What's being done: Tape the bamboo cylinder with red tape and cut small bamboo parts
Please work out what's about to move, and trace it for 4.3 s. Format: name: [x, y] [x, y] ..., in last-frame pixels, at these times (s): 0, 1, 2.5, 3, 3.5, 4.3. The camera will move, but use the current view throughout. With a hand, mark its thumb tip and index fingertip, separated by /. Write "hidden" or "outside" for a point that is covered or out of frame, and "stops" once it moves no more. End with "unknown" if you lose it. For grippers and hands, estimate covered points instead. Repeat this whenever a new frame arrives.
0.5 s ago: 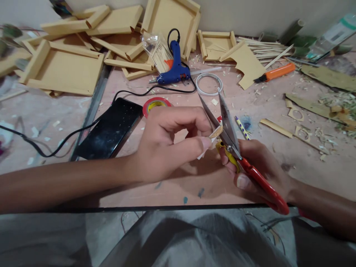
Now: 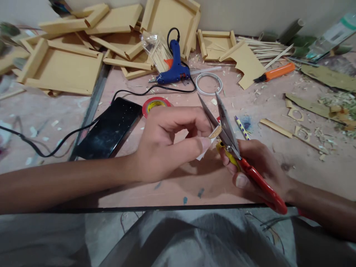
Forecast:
red and yellow scissors: [233, 149] [253, 132] [237, 146] [233, 154] [231, 153] [231, 152]
small bamboo sliver: [215, 132] [221, 160] [214, 118] [218, 123] [219, 125] [219, 128]
white tape strip: [202, 154] hidden [208, 95] [211, 102] [214, 105] [213, 107]
left hand: [219, 143]/[204, 151] [212, 166]/[209, 172] [227, 121]/[210, 130] [219, 126]/[213, 144] [218, 125]/[212, 145] [233, 131]/[210, 145]
right hand: [227, 184]/[236, 173] [219, 166]/[234, 152] [228, 184]/[223, 165] [222, 193]/[232, 169] [224, 191]/[232, 172] [223, 191]/[230, 174]

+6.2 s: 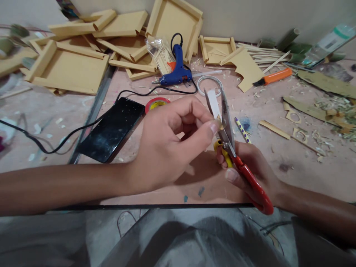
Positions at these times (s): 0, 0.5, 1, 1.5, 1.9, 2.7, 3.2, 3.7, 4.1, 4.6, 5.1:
red and yellow scissors: [230, 148] [230, 147] [230, 147] [230, 146] [230, 146] [233, 144] [236, 147] [284, 113] [272, 126] [273, 123] [270, 123]
small bamboo sliver: [219, 122] [217, 121] [217, 121] [216, 122] [216, 120] [223, 121] [210, 109] [221, 135] [226, 150] [222, 138] [215, 117]
white tape strip: [214, 104] [211, 103] [211, 103] [210, 103] [209, 102] [223, 99] [222, 100] [222, 100] [235, 150] [232, 142] [227, 123]
left hand: [231, 126]/[211, 137] [225, 124]/[210, 138] [232, 125]/[209, 137] [244, 122]/[209, 139] [232, 123]/[208, 137] [240, 134]/[220, 134] [224, 111]/[205, 118] [220, 119]/[205, 126] [226, 151]/[217, 154] [222, 135]/[213, 146] [212, 113]/[210, 128]
right hand: [220, 174]/[229, 170] [219, 172]/[233, 172] [218, 173]/[234, 174] [218, 174]/[236, 175] [212, 178]/[236, 174] [221, 172]/[231, 165] [235, 194]/[223, 172] [245, 142]/[244, 137] [227, 152]/[242, 143] [228, 152]/[246, 143] [239, 150]/[240, 144]

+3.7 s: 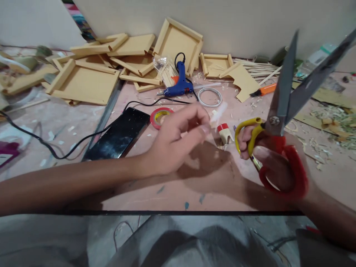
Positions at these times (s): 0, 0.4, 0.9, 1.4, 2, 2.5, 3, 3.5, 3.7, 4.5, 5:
red and yellow scissors: [275, 124] [265, 135] [266, 133] [263, 132] [230, 152] [232, 153] [232, 154] [232, 154] stops
small bamboo sliver: [219, 143] [225, 157] [221, 146] [214, 127] [215, 123] [217, 130] [218, 135] [218, 136] stops
white tape strip: [219, 113] [233, 156] [230, 150] [224, 133] [233, 128] [238, 125] [239, 133] [238, 133] [238, 133] [237, 137] [233, 143]
left hand: [218, 129]/[205, 134] [224, 157]/[217, 161] [221, 143]/[212, 153] [211, 123]/[209, 137] [217, 123]/[214, 141] [215, 130]/[220, 146] [224, 136]/[220, 154] [219, 136]/[221, 154] [219, 136]/[221, 154] [215, 136]/[219, 154] [217, 135]/[216, 151]
right hand: [242, 150]/[241, 145] [226, 159]/[240, 150] [227, 159]/[243, 150] [237, 157]/[237, 151] [214, 174]/[225, 163] [217, 178]/[230, 168] [216, 181]/[223, 169] [218, 180]/[224, 171] [219, 179]/[221, 171] [217, 182]/[234, 178] [215, 180]/[234, 178]

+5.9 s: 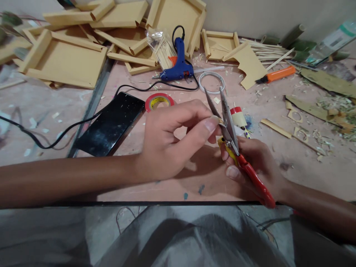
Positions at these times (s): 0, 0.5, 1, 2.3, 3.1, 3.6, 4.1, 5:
red and yellow scissors: [234, 147] [234, 147] [234, 146] [233, 148] [259, 133] [266, 135] [260, 136] [253, 140]
small bamboo sliver: [220, 120] [220, 121] [219, 121] [218, 121] [219, 130] [223, 145] [222, 144] [219, 145]
left hand: [223, 121]/[219, 142] [223, 120]/[219, 139] [227, 120]/[220, 138] [226, 123]/[217, 139] [218, 125]/[215, 144] [224, 144]/[218, 160] [224, 142]/[215, 161] [222, 142]/[213, 160]
right hand: [219, 172]/[236, 172] [217, 173]/[235, 171] [215, 173]/[237, 169] [221, 179]/[235, 169] [221, 159]/[231, 146] [218, 152]/[237, 145] [217, 153]/[233, 146] [215, 155]/[232, 149]

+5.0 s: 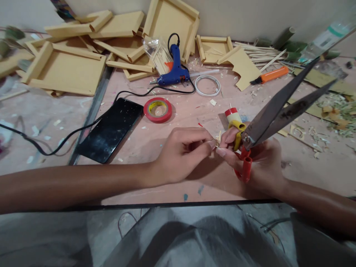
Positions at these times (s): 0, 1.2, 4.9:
red and yellow scissors: [248, 139] [237, 135] [213, 140]
small bamboo sliver: [216, 145] [220, 135] hidden
left hand: [218, 143]/[210, 160] [222, 129]/[209, 140] unknown
right hand: [212, 155]/[228, 149] [210, 155]/[228, 144] [220, 145]/[221, 136]

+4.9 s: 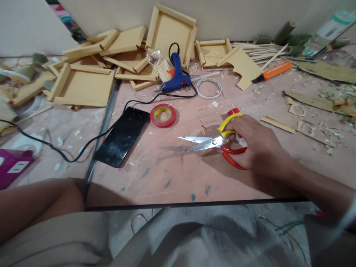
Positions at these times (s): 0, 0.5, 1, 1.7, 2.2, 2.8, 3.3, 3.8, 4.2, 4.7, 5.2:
red and yellow scissors: [217, 142] [218, 137] [271, 101] [255, 118] [260, 128] [257, 129] [278, 104] [270, 110] [267, 113] hidden hidden
small bamboo sliver: hidden hidden hidden [209, 150] [226, 163] [228, 166] [223, 152] [223, 136] [225, 140] [220, 126] [214, 124]
right hand: [224, 146]/[225, 138] [222, 144]/[226, 135] [239, 130]/[252, 127] [238, 144]/[242, 137] [234, 158]/[243, 138] [230, 155]/[244, 144] [240, 133]/[254, 121] [236, 135]/[243, 128] [217, 142]/[236, 130] unknown

